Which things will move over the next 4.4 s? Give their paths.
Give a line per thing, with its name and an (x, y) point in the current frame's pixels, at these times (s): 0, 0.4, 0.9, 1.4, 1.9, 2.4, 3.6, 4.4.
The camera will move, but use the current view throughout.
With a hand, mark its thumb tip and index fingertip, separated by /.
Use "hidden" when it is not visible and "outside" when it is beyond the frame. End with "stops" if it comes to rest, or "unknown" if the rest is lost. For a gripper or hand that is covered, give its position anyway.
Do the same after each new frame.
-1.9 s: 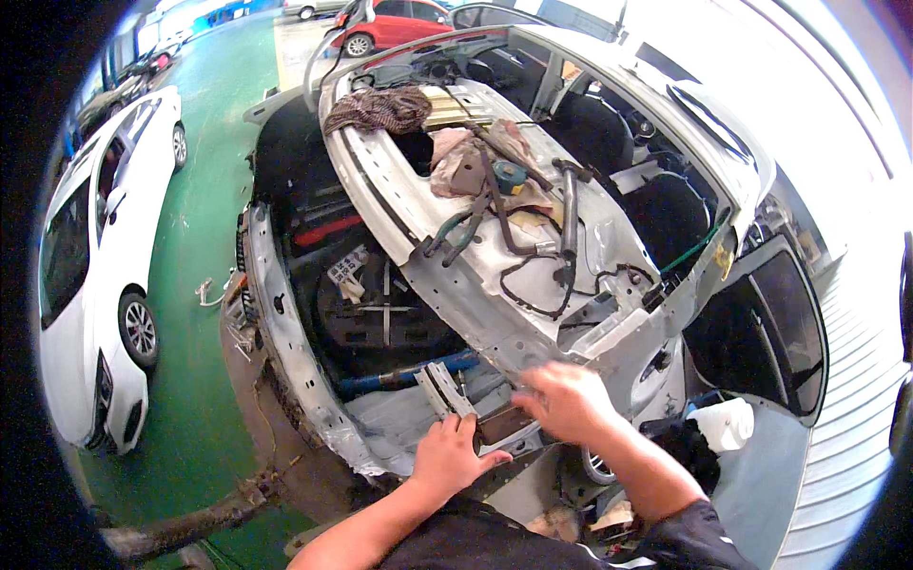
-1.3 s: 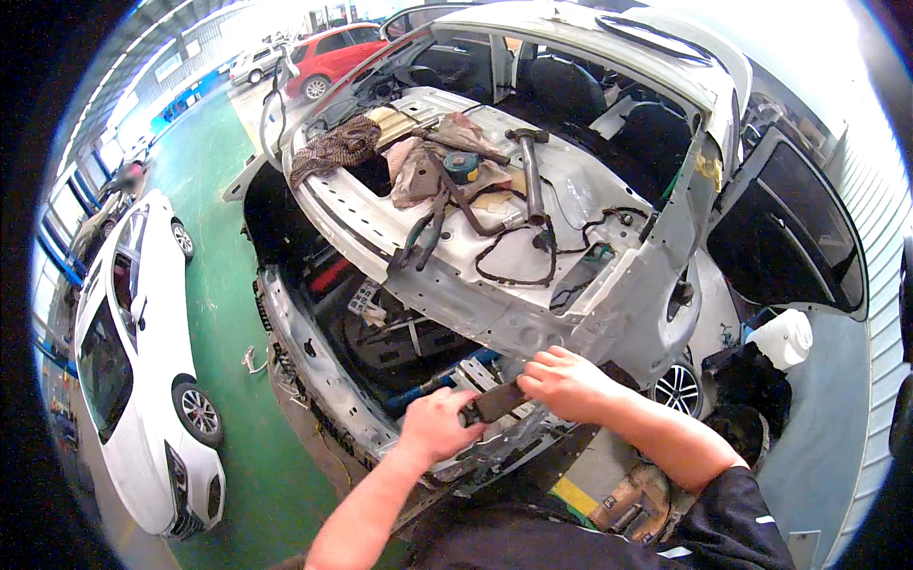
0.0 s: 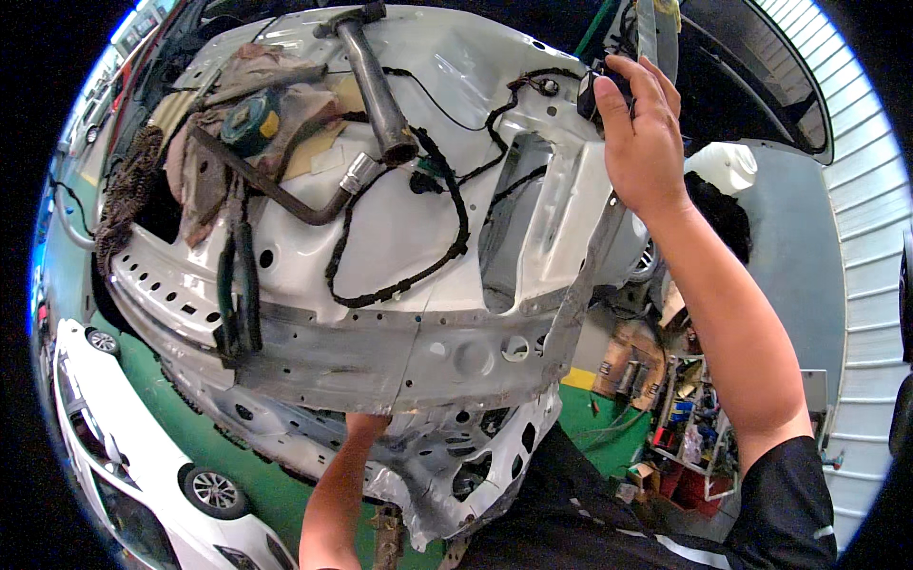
large green-handled pliers: (238, 271) (238, 271) (238, 271) (238, 271) (218, 234) (187, 390) (436, 456) (455, 450)
left hand: (391, 409)/(383, 389) (415, 418)/(406, 404) (423, 421)/(416, 408) (361, 450)/(354, 442) (245, 280)/(206, 255) (198, 433)/(218, 426) (458, 499)/(440, 479) (448, 511)/(447, 443)
right hand: (598, 85)/(611, 61) (590, 83)/(602, 60) (590, 90)/(598, 62) (585, 95)/(599, 67) (561, 85)/(579, 64) (562, 86)/(578, 64) (591, 90)/(591, 69) (592, 86)/(586, 77)

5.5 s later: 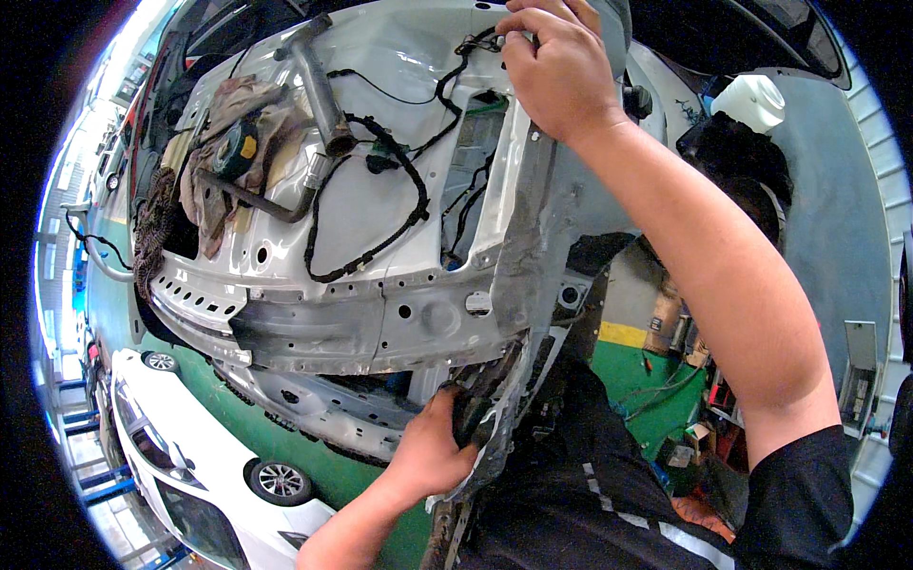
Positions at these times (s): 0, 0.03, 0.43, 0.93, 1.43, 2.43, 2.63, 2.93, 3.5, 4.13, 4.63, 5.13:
large green-handled pliers: (482, 392) (481, 392) (479, 394) (473, 391) (468, 393) (457, 386) (459, 388) (467, 385) (415, 420) (204, 288) hidden hidden
left hand: (467, 442)/(453, 388) (466, 442)/(453, 388) (458, 452)/(453, 403) (453, 449)/(446, 397) (455, 443)/(431, 394) (441, 437)/(426, 409) (437, 445)/(432, 416) (443, 451)/(438, 422) (403, 482)/(390, 428) (236, 330)/(199, 314) (216, 231)/(198, 243) (206, 232)/(189, 229)
right hand: (514, 32)/(510, 31) (514, 32)/(510, 31) (515, 31)/(510, 30) (514, 34)/(510, 31) (512, 34)/(509, 33) (508, 37)/(497, 38) (512, 36)/(499, 36) (513, 38)/(502, 32) (517, 36)/(506, 34) (539, 41)/(530, 44) (532, 46)/(525, 49) (510, 48)/(506, 49)

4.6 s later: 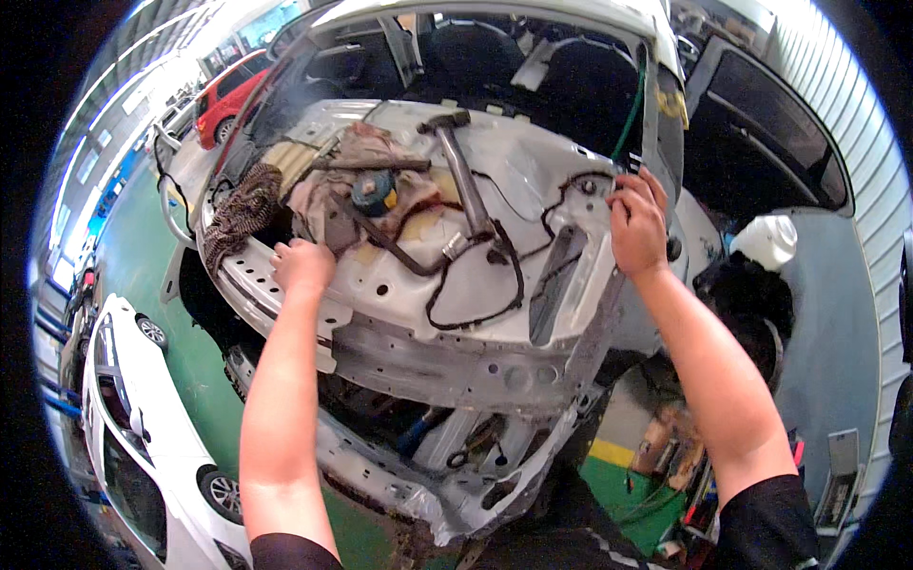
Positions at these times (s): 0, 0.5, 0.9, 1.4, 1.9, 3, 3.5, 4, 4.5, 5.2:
flat steel bar with holes: hidden hidden hidden (468, 562) (494, 560) (486, 560) outside (460, 557) hidden hidden
left hand: (324, 245)/(299, 247) (321, 242)/(301, 231) (260, 345)/(254, 327) outside/(428, 565) outside outside outside outside/(450, 563) outside (281, 374)/(273, 366)
right hand: (623, 204)/(617, 203) (611, 203)/(607, 201) (618, 196)/(615, 193) (652, 171)/(650, 162) (672, 159)/(671, 156) (653, 143)/(654, 128) outside outside/(483, 567) outside/(483, 569) (351, 423)/(364, 426)

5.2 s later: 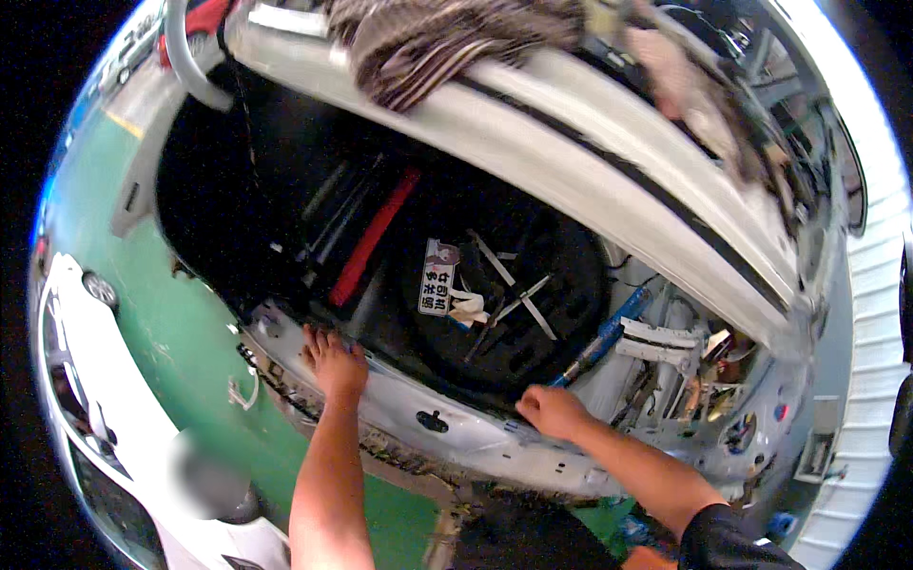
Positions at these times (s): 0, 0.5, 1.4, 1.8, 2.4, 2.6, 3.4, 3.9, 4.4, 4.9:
large green-handled pliers: hidden hidden (490, 362) (730, 192) (682, 36) hidden hidden hidden hidden hidden
small steel dolly block: hidden hidden hidden hidden hidden hidden hidden hidden (542, 167) (470, 406)
left hand: (348, 349)/(328, 335) (352, 353)/(340, 348) (352, 355)/(342, 348) (357, 354)/(343, 341) (365, 350)/(352, 344) (362, 353)/(348, 347) (382, 348)/(369, 345) (379, 346)/(369, 344) (382, 348)/(369, 344) (362, 346)/(349, 336)
right hand: (516, 409)/(527, 406) (520, 261)/(532, 269) (488, 397)/(496, 389) (705, 293)/(741, 255) (705, 63)/(719, 71) (725, 40)/(730, 37) (530, 176)/(536, 166) (517, 173)/(525, 160) (543, 167)/(558, 155) (456, 424)/(479, 394)

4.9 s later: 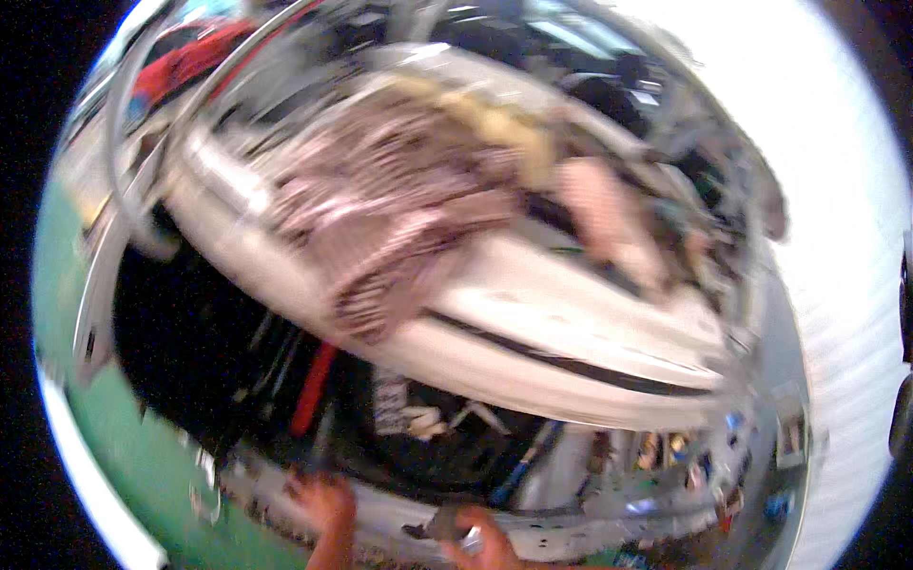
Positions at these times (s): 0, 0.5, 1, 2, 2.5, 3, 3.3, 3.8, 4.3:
flat steel bar with holes: hidden (701, 546) (701, 546) (701, 546) (701, 546) (701, 546) (701, 546) (684, 520) (686, 545)
metal-handled hammer: hidden (744, 247) (744, 247) (659, 191) (668, 197) stops
small steel dolly block: (454, 524) outside hidden hidden hidden outside outside outside hidden
left hand: (337, 479)/(322, 470) (451, 540)/(447, 523) (571, 559)/(596, 565) outside outside/(510, 569) (537, 568)/(550, 560) outside/(540, 567) outside outside
right hand: (445, 541)/(458, 514) outside outside (688, 249)/(684, 233) (753, 389)/(753, 362) (723, 536)/(727, 522) (696, 546)/(703, 532) (677, 546)/(678, 539) outside/(689, 563)

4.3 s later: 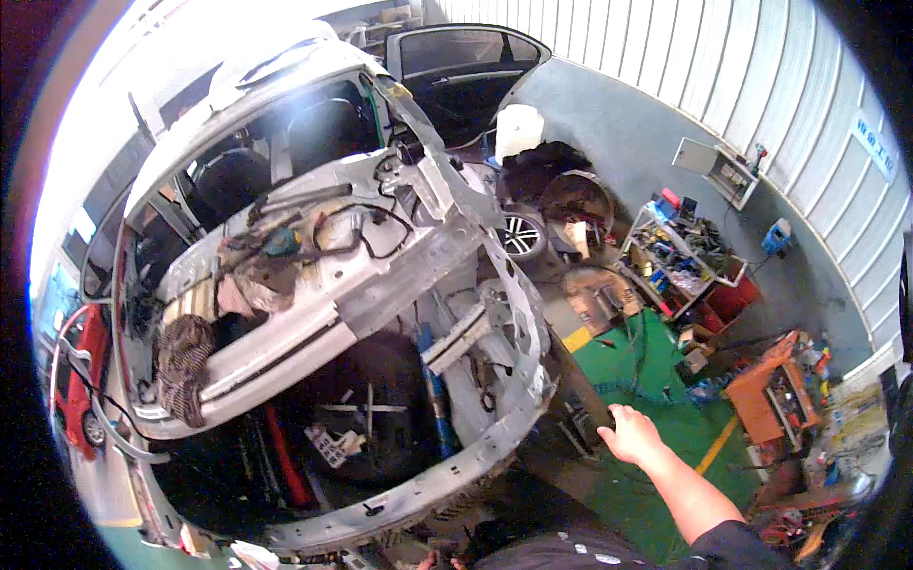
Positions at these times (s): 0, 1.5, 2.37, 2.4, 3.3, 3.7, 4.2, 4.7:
flat steel bar with holes: (582, 392) (560, 396) (572, 397) (573, 395) (546, 375) (562, 403) (559, 391) hidden
small steel dolly block: hidden (518, 534) (580, 477) (583, 474) (588, 486) (590, 492) (426, 377) (315, 253)
left hand: (427, 552)/(439, 546) (505, 527)/(512, 521) (563, 478)/(567, 470) (564, 476)/(568, 468) (580, 469)/(582, 458) (574, 507)/(574, 502) (430, 383)/(423, 393) (324, 251)/(315, 254)
right hand: (601, 429)/(614, 402) (596, 451)/(592, 432) (598, 437)/(612, 437) (598, 436)/(614, 436) (602, 413)/(591, 414) (606, 422)/(594, 417) (589, 326)/(584, 326) (655, 337)/(666, 337)

